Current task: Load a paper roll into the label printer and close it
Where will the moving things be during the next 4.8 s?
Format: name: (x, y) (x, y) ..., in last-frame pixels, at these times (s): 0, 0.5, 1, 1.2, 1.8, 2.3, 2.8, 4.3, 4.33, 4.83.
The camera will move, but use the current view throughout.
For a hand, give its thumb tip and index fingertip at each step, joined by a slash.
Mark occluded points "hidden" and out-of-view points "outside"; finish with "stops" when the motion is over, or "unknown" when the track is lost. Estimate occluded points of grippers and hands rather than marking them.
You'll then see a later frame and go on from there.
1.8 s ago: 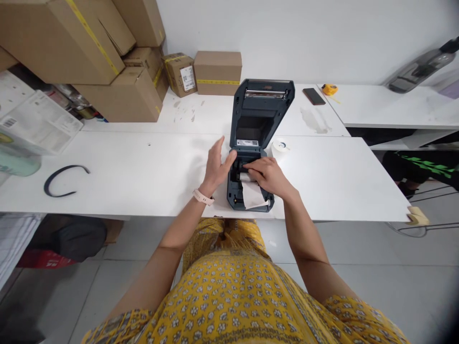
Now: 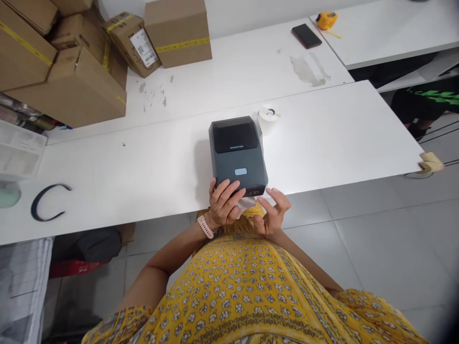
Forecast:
dark grey label printer: (238, 157) (238, 155) (236, 157) (237, 159) (235, 159) (235, 156) (238, 147) (234, 129) stops
thin white paper roll: hidden hidden hidden hidden hidden hidden (235, 162) (236, 161) (236, 161) (282, 144)
right hand: (255, 214)/(254, 196) (258, 198)/(245, 180) (276, 193)/(253, 179) (271, 192)/(250, 180) (251, 190)/(238, 176) (249, 178)/(238, 175) (268, 163)/(279, 116) (230, 166)/(229, 162) (230, 167)/(229, 162) (281, 150)/(280, 140)

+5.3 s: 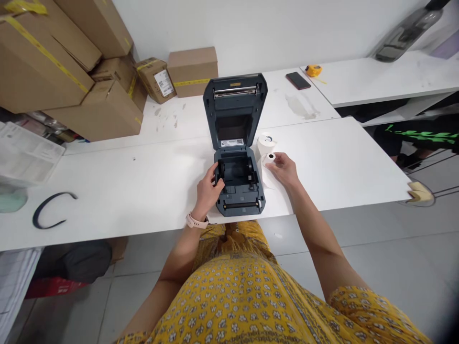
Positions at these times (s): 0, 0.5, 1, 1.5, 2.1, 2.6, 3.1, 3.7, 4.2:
dark grey label printer: (236, 150) (237, 150) (236, 150) (237, 151) (236, 146) (236, 149) (232, 154) (239, 180) (237, 179)
thin white paper roll: (269, 160) (284, 159) (281, 162) stops
thick white label roll: (266, 144) (266, 144) (268, 143) (292, 141) (231, 167) (230, 174) (234, 172) stops
left hand: (220, 179)/(218, 163) (220, 180)/(218, 163) (219, 180)/(215, 156) (219, 181)/(215, 157) (219, 181)/(215, 158) (220, 180)/(215, 160) (221, 180)/(215, 165) (237, 175)/(233, 147) (263, 193)/(271, 162)
right hand: (266, 164)/(270, 157) (279, 164)/(283, 157) (266, 153)/(274, 132) (283, 140)/(285, 122) (227, 180)/(221, 162) (224, 164)/(222, 154) (261, 88)/(243, 87) (261, 214)/(249, 196) (263, 216)/(251, 202)

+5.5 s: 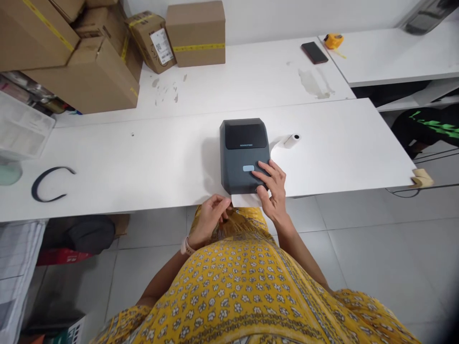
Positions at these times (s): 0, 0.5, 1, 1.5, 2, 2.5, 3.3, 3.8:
dark grey label printer: (245, 156) (244, 155) (244, 154) (246, 155) (244, 156) (246, 140) (244, 126) (245, 125)
left hand: (232, 198)/(230, 202) (250, 194)/(251, 212) (216, 188)/(222, 203) (223, 188)/(219, 168) (225, 189)/(220, 168) (214, 159)/(208, 139) (227, 158)/(222, 142) (227, 159)/(227, 138)
right hand: (259, 187)/(252, 172) (259, 188)/(250, 169) (248, 179)/(245, 170) (269, 183)/(269, 161) (271, 185)/(274, 160) (271, 145)/(299, 94) (262, 73)/(294, 7) (235, 161)/(230, 139)

